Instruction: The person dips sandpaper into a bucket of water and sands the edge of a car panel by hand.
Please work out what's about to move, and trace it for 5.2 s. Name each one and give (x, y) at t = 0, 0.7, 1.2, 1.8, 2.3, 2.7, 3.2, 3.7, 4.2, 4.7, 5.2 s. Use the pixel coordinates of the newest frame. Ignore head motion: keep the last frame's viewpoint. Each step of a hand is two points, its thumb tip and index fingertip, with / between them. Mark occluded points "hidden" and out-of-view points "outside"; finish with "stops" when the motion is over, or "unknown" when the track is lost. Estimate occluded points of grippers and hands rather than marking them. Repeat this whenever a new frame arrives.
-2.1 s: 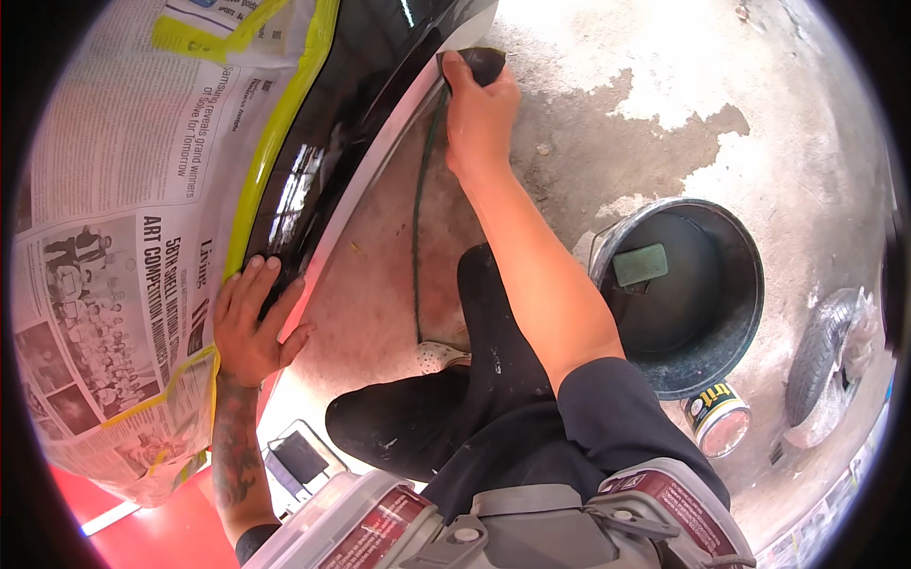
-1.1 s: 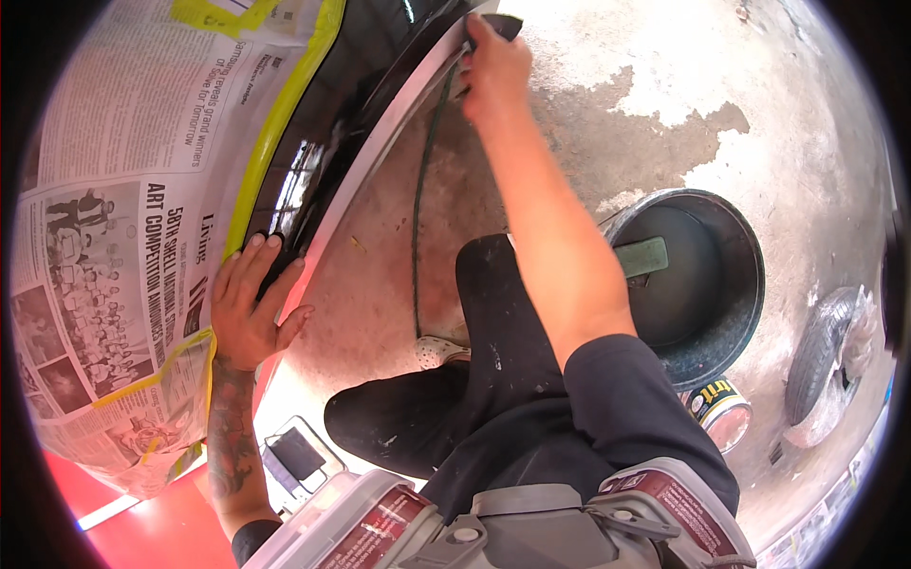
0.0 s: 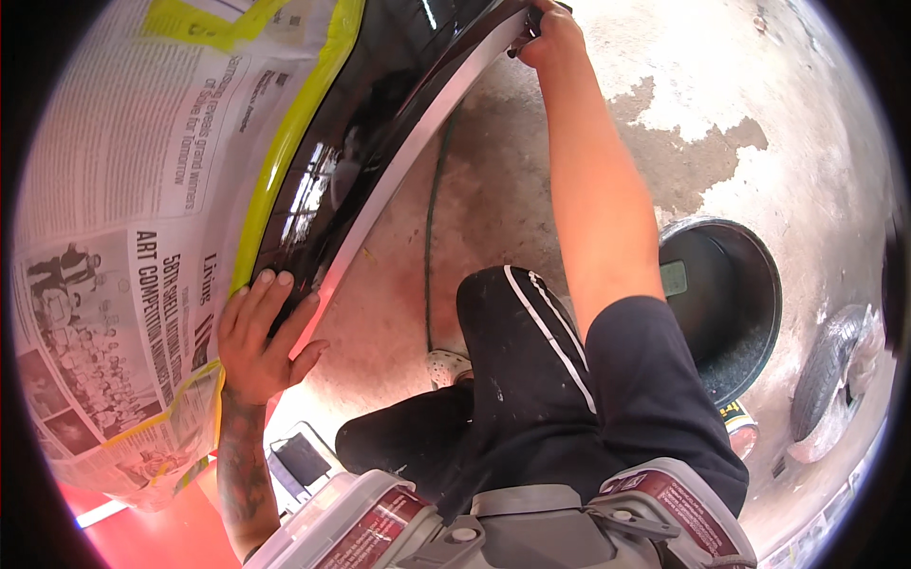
dark sandpaper piece: (535, 20) (454, 130) (441, 153) (421, 189) (381, 240) (374, 259) (425, 183) (431, 180) (384, 244) (460, 126) (482, 100)
right hand: outside (430, 104)/(450, 109) (401, 170)/(416, 175) (362, 212)/(379, 208) (353, 239)/(367, 237) (356, 218)/(379, 218) (381, 187)/(405, 192) (383, 186)/(396, 186) (367, 205)/(381, 209) (422, 115)/(432, 119) (467, 87)/(475, 80)

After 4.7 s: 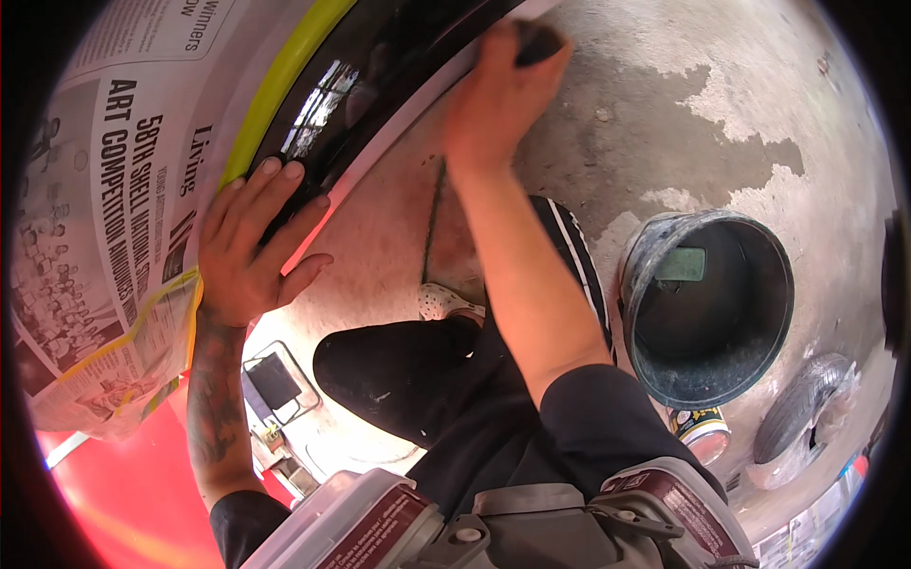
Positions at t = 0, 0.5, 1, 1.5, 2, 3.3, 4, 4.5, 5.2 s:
dark sandpaper piece: (534, 43) (562, 25) (508, 64) (443, 121) (479, 89) (390, 172) outside outside (684, 252)
left hand: (326, 247)/(319, 197) (329, 251)/(315, 197) (324, 249)/(317, 199) (325, 244)/(319, 195) (324, 246)/(317, 198) (309, 234)/(317, 195) (304, 238)/(308, 198) (306, 239)/(310, 202) (298, 242)/(304, 201)
right hand: (495, 20)/(502, 28) (551, 7)/(557, 5) (517, 9)/(536, 21) (407, 101)/(433, 105) (439, 77)/(457, 84) (361, 158)/(380, 159) outside outside (693, 267)/(686, 240)

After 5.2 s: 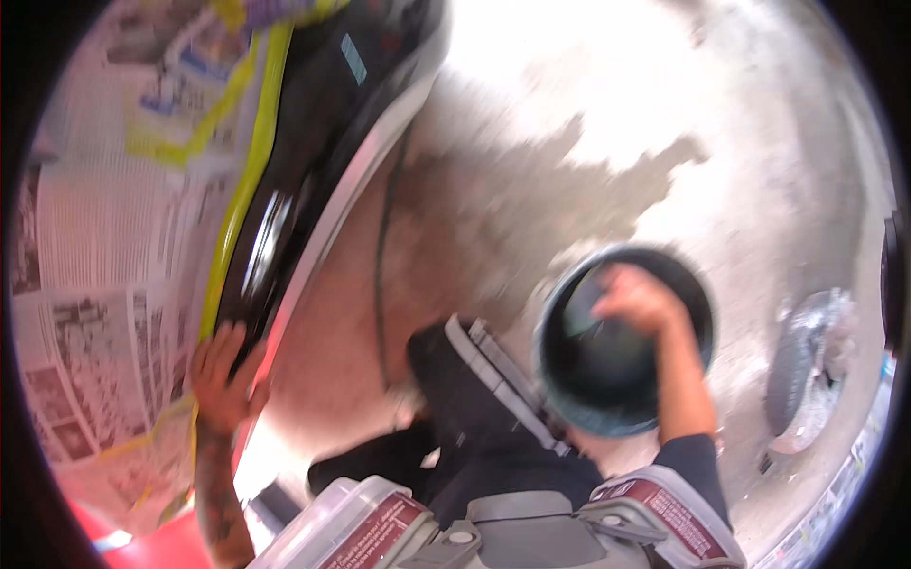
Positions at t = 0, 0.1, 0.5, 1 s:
dark sandpaper piece: (587, 299) (579, 321) (589, 319) (621, 220)
left hand: (260, 372)/(258, 343) (263, 374)/(260, 340) (270, 375)/(265, 338) (283, 366)/(273, 325)
right hand: (597, 309)/(588, 287) (580, 327)/(578, 310) (588, 300)/(593, 296) (641, 192)/(631, 181)

